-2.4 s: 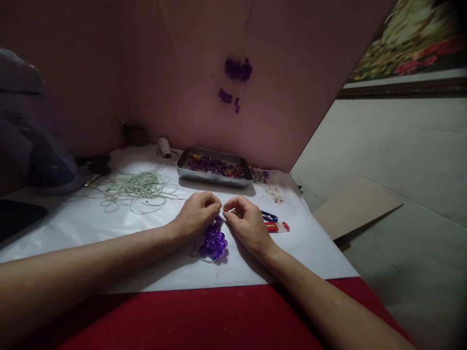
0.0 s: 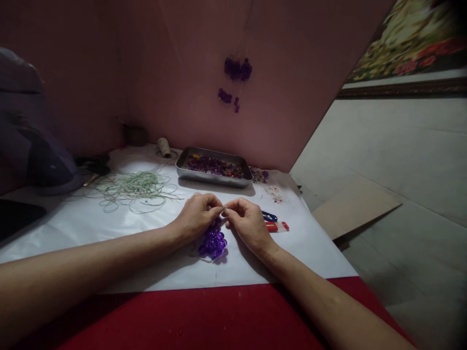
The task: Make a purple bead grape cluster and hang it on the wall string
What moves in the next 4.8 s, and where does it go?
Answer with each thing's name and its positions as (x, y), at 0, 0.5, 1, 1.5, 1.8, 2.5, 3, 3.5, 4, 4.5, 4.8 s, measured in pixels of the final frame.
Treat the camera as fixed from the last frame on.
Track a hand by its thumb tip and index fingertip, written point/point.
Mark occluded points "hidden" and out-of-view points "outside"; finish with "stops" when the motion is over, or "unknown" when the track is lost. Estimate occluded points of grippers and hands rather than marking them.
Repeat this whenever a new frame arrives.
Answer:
left hand: (222, 209)/(222, 214) (222, 207)/(221, 211) (217, 206)/(218, 208) (217, 204)/(222, 204) (222, 208)/(224, 211) (221, 208)/(221, 214) (221, 207)/(222, 211) (220, 207)/(222, 210) (220, 206)/(223, 213) stops

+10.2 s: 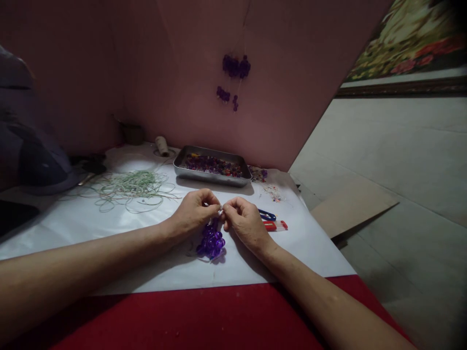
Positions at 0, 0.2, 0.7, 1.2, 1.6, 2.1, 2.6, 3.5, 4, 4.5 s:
left hand: (220, 208)/(217, 209) (221, 208)/(216, 208) (221, 205)/(216, 197) (221, 206)/(216, 198) (222, 206)/(218, 198) (221, 208)/(218, 198) (221, 208)/(217, 197) (220, 206)/(215, 196) (221, 208)/(217, 198) (222, 208)/(218, 205)

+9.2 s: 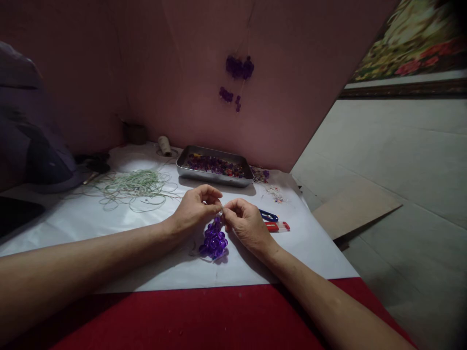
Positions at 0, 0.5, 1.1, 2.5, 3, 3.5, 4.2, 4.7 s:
left hand: (225, 209)/(221, 198) (223, 209)/(221, 198) (222, 209)/(221, 198) (222, 208)/(223, 210) stops

